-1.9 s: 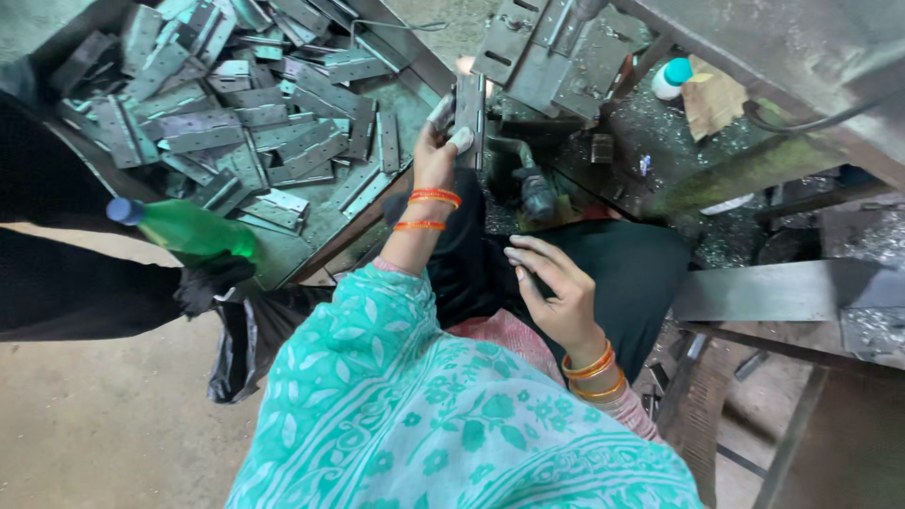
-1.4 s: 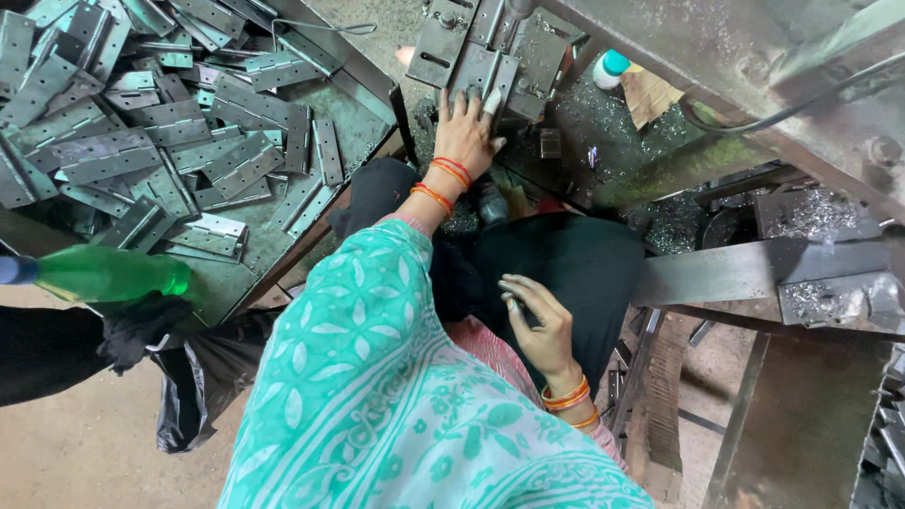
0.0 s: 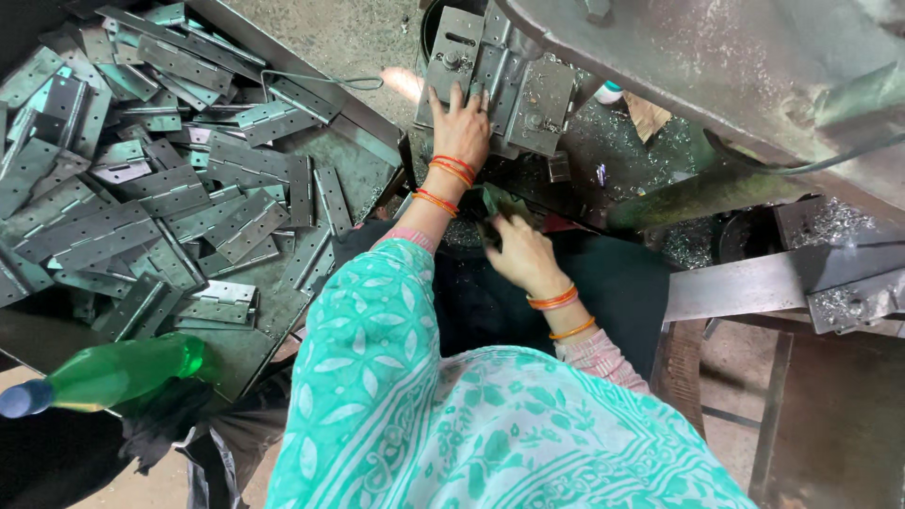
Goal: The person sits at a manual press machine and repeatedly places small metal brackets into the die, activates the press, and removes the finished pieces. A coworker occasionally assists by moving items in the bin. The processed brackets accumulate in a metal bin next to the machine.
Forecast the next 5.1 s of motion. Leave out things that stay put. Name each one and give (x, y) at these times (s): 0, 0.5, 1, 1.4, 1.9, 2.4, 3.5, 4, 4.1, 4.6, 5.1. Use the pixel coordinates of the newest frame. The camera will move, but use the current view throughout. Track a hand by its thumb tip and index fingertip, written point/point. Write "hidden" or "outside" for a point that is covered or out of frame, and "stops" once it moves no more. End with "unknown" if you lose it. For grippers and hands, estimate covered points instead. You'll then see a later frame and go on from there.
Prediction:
steel hinge with holes: (498, 81) (497, 72) (499, 74) (501, 61) (503, 54) (504, 49) (479, 144) (499, 127) (489, 119) (495, 108) (494, 105)
bent metal press lever with wrapped grip: (495, 226) (492, 232) (496, 248) (492, 261) (491, 225) (492, 263) (510, 255) (510, 255) (510, 255) (498, 235) (492, 257)
left hand: (487, 120)/(481, 95) (492, 110)/(492, 86) (496, 115)/(493, 87) (495, 117)/(494, 89) (498, 104)/(495, 69) (501, 94)/(496, 64) (460, 151)/(460, 135) (463, 112)/(450, 87) (465, 128)/(454, 99) (477, 156)/(476, 120) (480, 146)/(476, 114)
right hand: (489, 247)/(492, 220) (492, 255)/(498, 221) (487, 262)/(493, 234) (483, 270)/(486, 240) (493, 242)/(497, 214) (484, 272)/(487, 243) (496, 208)/(515, 176) (525, 166)/(528, 143) (500, 169)/(494, 145) (487, 245)/(494, 215) (481, 269)/(489, 235)

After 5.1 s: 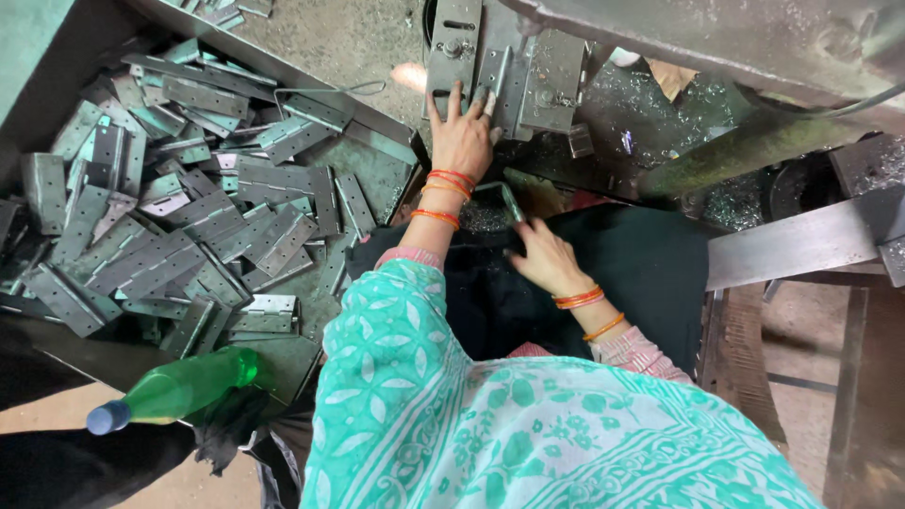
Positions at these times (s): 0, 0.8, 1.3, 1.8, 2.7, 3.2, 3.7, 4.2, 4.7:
steel hinge with holes: (501, 85) (499, 66) (497, 68) (497, 75) (504, 56) (496, 53) (463, 100) (463, 100) hidden
bent metal press lever with wrapped grip: (520, 240) (520, 218) (521, 230) (523, 251) (527, 214) (529, 246) (534, 216) stops
small pale purple packet: hidden hidden hidden hidden hidden hidden (127, 358) (232, 322) (347, 286)
left hand: (496, 128)/(488, 95) (490, 110)/(487, 97) (495, 106)/(492, 88) (495, 111)/(494, 85) (513, 87)/(501, 63) (521, 81)/(508, 46) (501, 134)/(488, 116) (357, 276)/(344, 252) (494, 224)/(488, 201)
right hand: (511, 254)/(516, 219) (513, 241)/(518, 211) (515, 245)/(521, 216) (515, 266)/(518, 232) (523, 232)/(529, 203) (522, 260)/(521, 228) (493, 202)/(484, 173) (240, 378)/(191, 334) (377, 321)/(358, 283)

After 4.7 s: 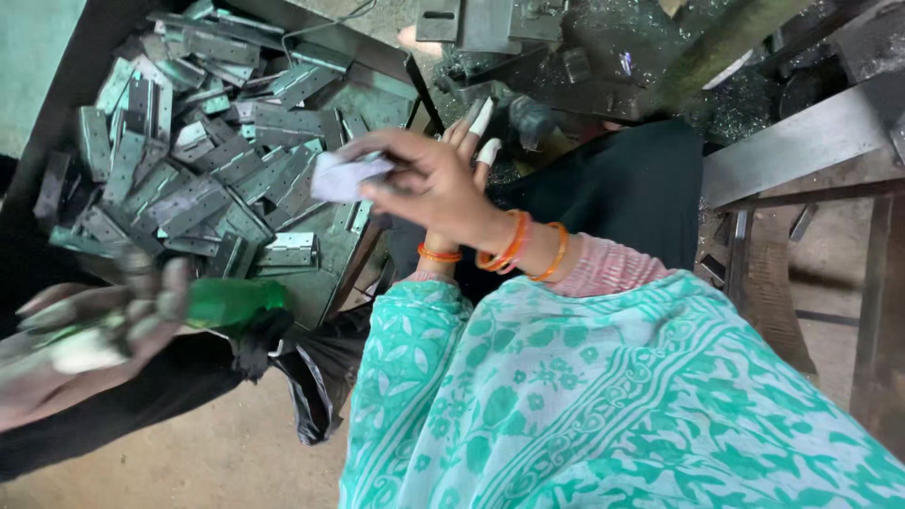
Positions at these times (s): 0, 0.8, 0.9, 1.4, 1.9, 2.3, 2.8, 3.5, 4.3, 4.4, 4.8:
steel hinge with holes: (355, 213) (355, 213) (355, 213) (355, 213) (338, 199) (395, 68) (490, 17) outside outside outside outside
bent metal press lever with wrapped grip: (532, 122) (532, 122) (532, 122) (532, 122) (517, 95) (512, 103) (516, 105) (529, 170) (522, 133) (517, 122) (525, 154)
small pale purple packet: (346, 175) (612, 42) (594, 44) stops
left hand: (493, 146)/(486, 124) (341, 202)/(320, 194) (351, 207)/(328, 200) (360, 204)/(331, 191) (319, 201)/(293, 174) (363, 66)/(329, 34) (501, 74)/(473, 58) (509, 48)/(492, 43) (497, 24)/(496, 3) (501, 13)/outside (503, 16)/(497, 0)
right hand: (369, 190)/(349, 150) (628, 20)/(631, 14) (631, 23)/(647, 9) (606, 64)/(608, 38) (519, 102)/(512, 81) (510, 117)/(508, 87) (514, 126)/(511, 90) (526, 192)/(525, 157) (527, 163)/(529, 133) (524, 152)/(525, 125) (525, 177)/(527, 149)

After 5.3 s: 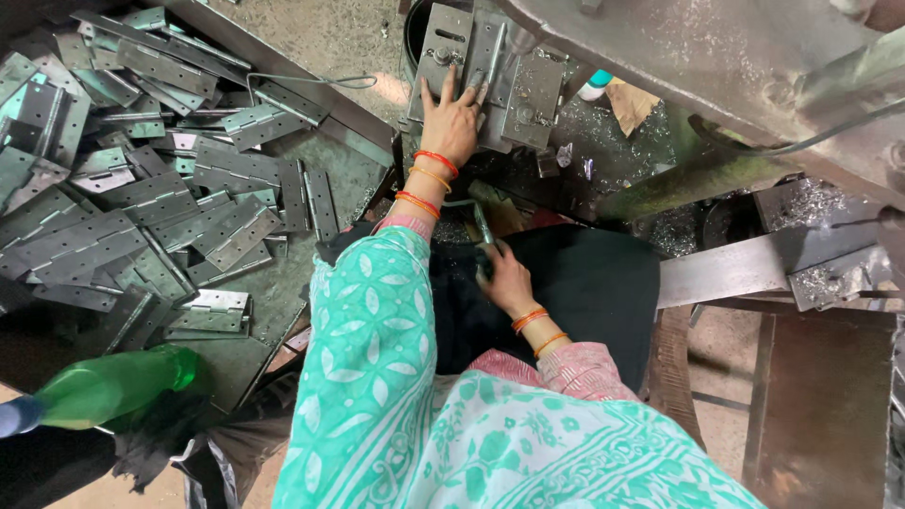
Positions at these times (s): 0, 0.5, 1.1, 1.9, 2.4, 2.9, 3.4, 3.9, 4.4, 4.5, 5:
steel hinge with holes: (493, 59) (482, 69) (485, 57) (485, 62) (468, 122) (474, 126) (486, 130) (474, 107) (478, 103) (478, 98) (480, 82)
bent metal press lever with wrapped grip: (489, 259) (490, 225) (490, 230) (490, 226) (482, 218) (505, 243) (505, 243) (493, 220) (488, 256) (488, 235) (490, 254)
left hand: (479, 113)/(482, 89) (474, 98)/(476, 69) (480, 101)/(469, 85) (477, 107)/(464, 103) (446, 160)/(441, 151) (430, 116)/(418, 114) (443, 110)/(434, 75) (452, 147)/(453, 130) (453, 143)/(458, 122) (455, 136)/(461, 112) (460, 125)/(462, 106)
right hand: (477, 269)/(482, 239) (480, 244)/(489, 224) (481, 251)/(487, 224) (480, 242)/(487, 218) (470, 231)/(477, 209) (490, 185)/(514, 148) (507, 173)/(500, 162) (479, 230)/(484, 202) (472, 267)/(477, 234) (478, 252)/(483, 224) (474, 270)/(480, 236)

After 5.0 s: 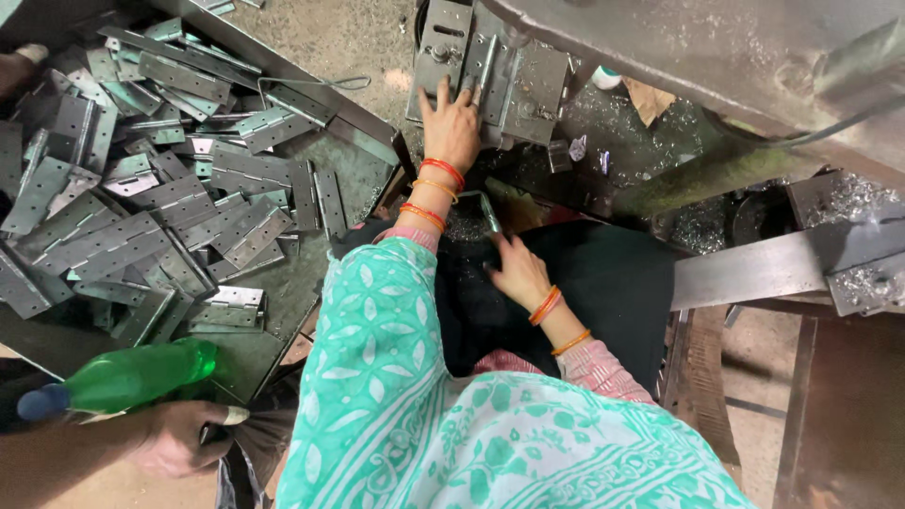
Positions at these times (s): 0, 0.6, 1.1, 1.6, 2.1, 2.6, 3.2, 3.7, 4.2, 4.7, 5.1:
steel hinge with holes: (486, 73) (492, 66) (497, 51) (493, 49) (493, 49) (493, 49) (493, 49) hidden hidden hidden hidden
steel hinge with holes: (305, 195) (305, 195) (305, 195) (305, 195) (305, 180) (306, 178) (454, 111) (476, 121) (475, 98) (478, 85) (477, 82)
bent metal press lever with wrapped grip: (499, 250) (496, 261) (496, 261) (508, 208) (509, 204) (500, 206) (480, 215) (476, 214) (486, 256) (484, 249) (480, 225)
left hand: (471, 118)/(473, 99) (482, 118)/(477, 109) (493, 92)/(484, 71) (437, 110)/(428, 93) (333, 202)/(311, 185) (315, 190)/(281, 175) (466, 175)/(466, 129) (451, 143)/(482, 106) (472, 146)/(464, 110) (469, 122)/(461, 87) (464, 116)/(454, 99)
right hand: (486, 266)/(492, 231) (487, 272)/(490, 238) (486, 266)/(488, 236) (503, 216)/(510, 193) (502, 206)/(506, 184) (492, 211)/(497, 191) (473, 220)/(480, 204) (465, 235)/(476, 210) (477, 273)/(480, 238) (475, 264)/(483, 237) (471, 245)/(479, 221)

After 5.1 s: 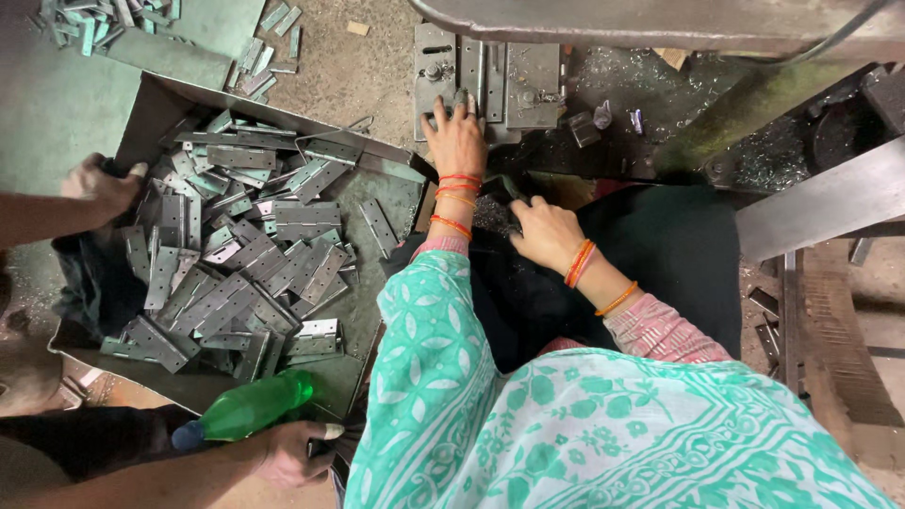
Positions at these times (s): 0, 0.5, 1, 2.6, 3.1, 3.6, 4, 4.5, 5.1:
steel hinge with holes: (481, 81) (485, 74) (486, 67) (477, 86) (477, 86) (477, 86) (477, 86) (477, 86) (490, 112)
bent metal press lever with wrapped grip: (520, 216) (528, 226) (535, 248) (537, 214) stops
left hand: (480, 116)/(467, 102) (482, 124)/(477, 104) (493, 109)/(478, 79) (474, 124)/(457, 101) (463, 116)/(446, 100) (448, 114)/(429, 91) (429, 108)/(416, 90) (477, 140)/(462, 115) (489, 144)/(483, 129)
right hand: (515, 238)/(518, 213) (527, 250)/(527, 219) (530, 266)/(528, 232) unknown

